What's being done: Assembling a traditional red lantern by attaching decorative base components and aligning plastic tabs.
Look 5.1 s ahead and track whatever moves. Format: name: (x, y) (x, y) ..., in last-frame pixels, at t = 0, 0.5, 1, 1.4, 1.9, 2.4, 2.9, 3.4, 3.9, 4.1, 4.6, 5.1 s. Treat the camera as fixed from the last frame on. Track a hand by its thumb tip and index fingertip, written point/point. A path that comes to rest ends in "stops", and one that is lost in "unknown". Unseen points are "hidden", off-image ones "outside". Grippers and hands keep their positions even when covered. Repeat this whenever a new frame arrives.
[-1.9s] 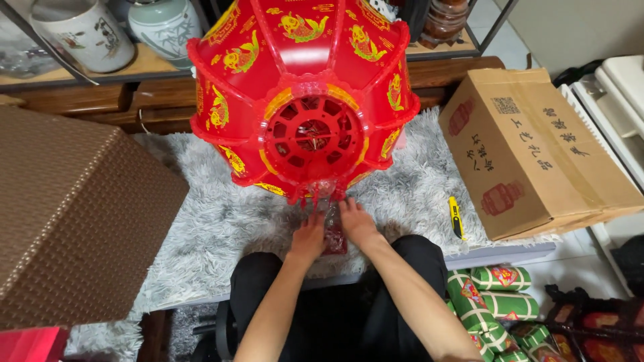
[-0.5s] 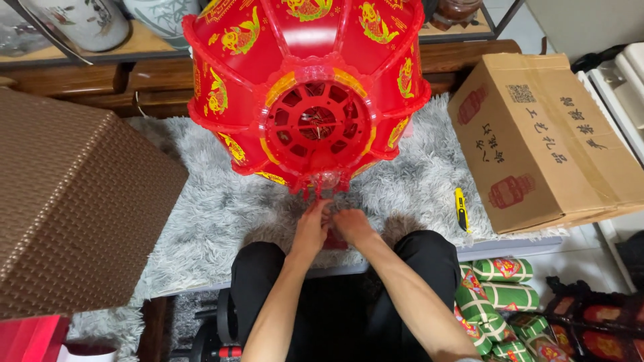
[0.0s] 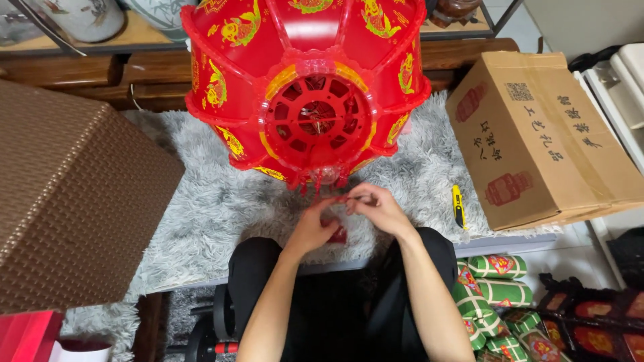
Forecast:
large red lantern with gold fish: (307, 76) (307, 76) (307, 76) (307, 76) (307, 76) (307, 76) (307, 76) (307, 76) (309, 65) stops
translucent pink plastic tab: (314, 66) (314, 66) (314, 66) (314, 66) (314, 66) (314, 66) (314, 66) (314, 66) (316, 65) (312, 64) (305, 61) (300, 60)
small red plastic pin: (343, 199) (349, 194) (349, 198) (342, 214) (342, 194) (337, 126) (336, 78) hidden hidden hidden hidden hidden
left hand: (339, 224)/(340, 200) (355, 222)/(348, 201) (346, 211)/(343, 200) (341, 213)/(334, 208) (345, 196)/(341, 194) (331, 122)/(334, 128) (331, 83)/(325, 78) (301, 76)/(295, 79) (297, 76)/(297, 80) (300, 76)/(298, 77) (301, 68)/(296, 75) (296, 70)/(292, 77)
right hand: (349, 206)/(347, 198) (351, 195)/(344, 188) (354, 196)/(347, 191) (338, 223)/(338, 211) (344, 200)/(344, 194) (337, 134)/(337, 124) (341, 87)/(339, 80) (330, 66)/(330, 65) (325, 63)/(321, 63) (323, 62)/(319, 62) (321, 62)/(320, 61) (315, 58)/(320, 65)

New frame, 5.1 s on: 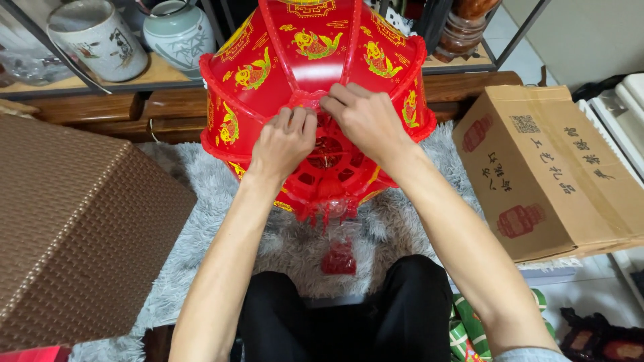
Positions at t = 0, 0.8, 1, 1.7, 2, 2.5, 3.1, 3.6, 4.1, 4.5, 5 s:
translucent pink plastic tab: (311, 103) (308, 103) (310, 104) (322, 104) (334, 106) (337, 101) (330, 103) (331, 90) (331, 89) (331, 98) (335, 125)
left hand: (308, 115)/(304, 121) (298, 118)/(303, 126) (298, 117)/(303, 126) (319, 115)/(308, 115) (314, 115)/(314, 113) (330, 117)/(329, 113) (332, 116)/(323, 117) (323, 100)/(315, 110) (319, 136)/(321, 114) (321, 134)/(325, 128) (324, 156)/(325, 151)
right hand: (326, 104)/(331, 110) (330, 100)/(330, 111) (335, 113)/(325, 108) (328, 113)/(326, 108) (352, 114)/(349, 110) (353, 116)/(351, 112) (353, 118)/(351, 114) (343, 117)/(343, 116) (346, 111)/(345, 109) (338, 122)/(331, 117) (340, 151)/(335, 151)

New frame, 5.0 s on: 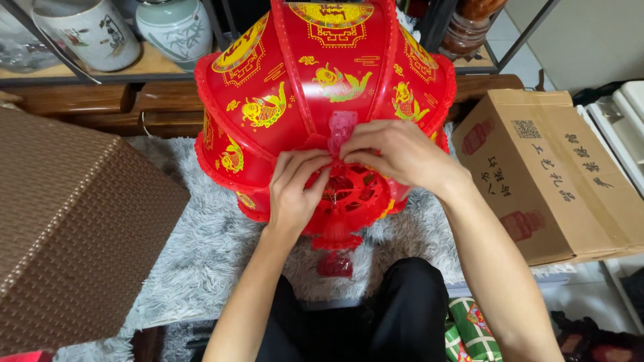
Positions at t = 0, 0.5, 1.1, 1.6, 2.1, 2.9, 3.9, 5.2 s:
left hand: (328, 163)/(330, 159) (326, 168)/(328, 164) (325, 171)/(329, 166) (333, 174)/(341, 166) (339, 178)/(327, 172) (338, 169)/(334, 172) (322, 174)/(320, 165) (322, 180)/(306, 150)
right hand: (347, 159)/(341, 159) (346, 182)/(342, 169) (345, 174)/(343, 168) (344, 199)/(352, 186) (343, 187)/(346, 181) (350, 189)/(350, 185) (373, 163)/(369, 154) (349, 154)/(343, 140)

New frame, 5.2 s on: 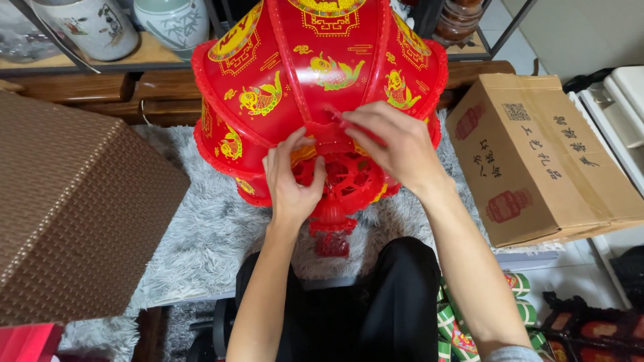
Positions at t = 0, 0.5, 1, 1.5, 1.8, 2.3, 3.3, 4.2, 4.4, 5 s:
translucent pink plastic tab: (337, 118) (331, 143) (333, 140) (335, 152) (336, 165) (343, 157) (343, 139) (342, 145) (334, 145) (336, 143)
left hand: (320, 159)/(305, 130) (322, 159)/(322, 142) (323, 156)/(320, 138) (326, 165)/(303, 135) (327, 181)/(320, 166) (322, 176)/(329, 170) (323, 172)/(316, 146) (311, 178)/(330, 150) (322, 164)/(321, 132) (321, 153)/(326, 136)
right hand: (345, 131)/(339, 118) (342, 154)/(336, 139) (348, 148)/(341, 136) (351, 160)/(356, 143) (351, 173)/(353, 163) (347, 163)/(360, 135) (343, 164)/(343, 131) (361, 155)/(353, 137) (350, 158)/(345, 138) (356, 148)/(346, 135)

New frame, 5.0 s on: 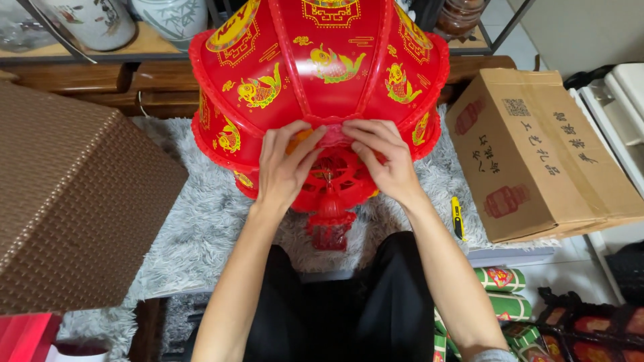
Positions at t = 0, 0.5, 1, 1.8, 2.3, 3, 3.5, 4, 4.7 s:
large red lantern with gold fish: (318, 96) (319, 99) (318, 99) (320, 98) (319, 95) (322, 106) (323, 111) stops
translucent pink plastic tab: (333, 135) (335, 139) (332, 141) (331, 132) (331, 129) (338, 160) (340, 174) (338, 174) (337, 162)
left hand: (318, 145)/(323, 127) (318, 149)/(325, 137) (319, 149)/(322, 138) (314, 144)/(320, 125) (314, 143)/(318, 121) (318, 175)/(317, 159) (318, 184)/(317, 169) (317, 182)/(316, 166) (318, 171)/(317, 155)
right hand: (353, 140)/(343, 126) (345, 155)/(344, 134) (345, 149)/(343, 136) (349, 136)/(344, 126) (350, 131)/(345, 124) (366, 159)/(359, 152) (365, 173)/(359, 165) (358, 177)/(352, 168) (358, 158)/(353, 151)

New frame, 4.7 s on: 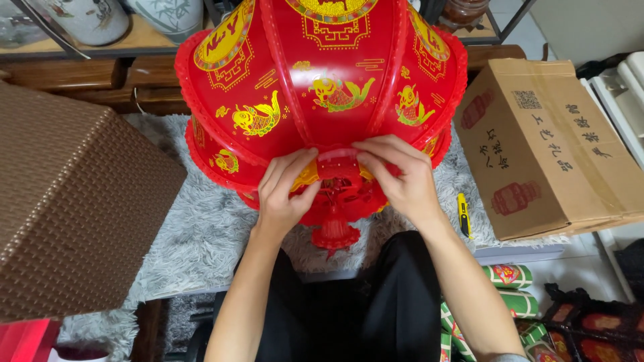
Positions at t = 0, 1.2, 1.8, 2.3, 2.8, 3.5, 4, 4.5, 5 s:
translucent pink plastic tab: (337, 158) (341, 163) (340, 171) (340, 172) (337, 172) (336, 175) (337, 171) (335, 170) (331, 171)
left hand: (317, 169)/(316, 151) (319, 177)/(315, 160) (322, 177)/(329, 171) (324, 176)/(329, 169) (322, 178)/(328, 170) (323, 179)/(329, 176) (321, 180)/(328, 173) stops
right hand: (359, 153)/(354, 146) (363, 172)/(358, 167) (357, 182)/(354, 177) (355, 178)/(353, 168) (350, 178)/(348, 173) (350, 184)/(346, 174) (354, 177)/(346, 170) (354, 174)/(342, 171) (343, 180)/(334, 166)

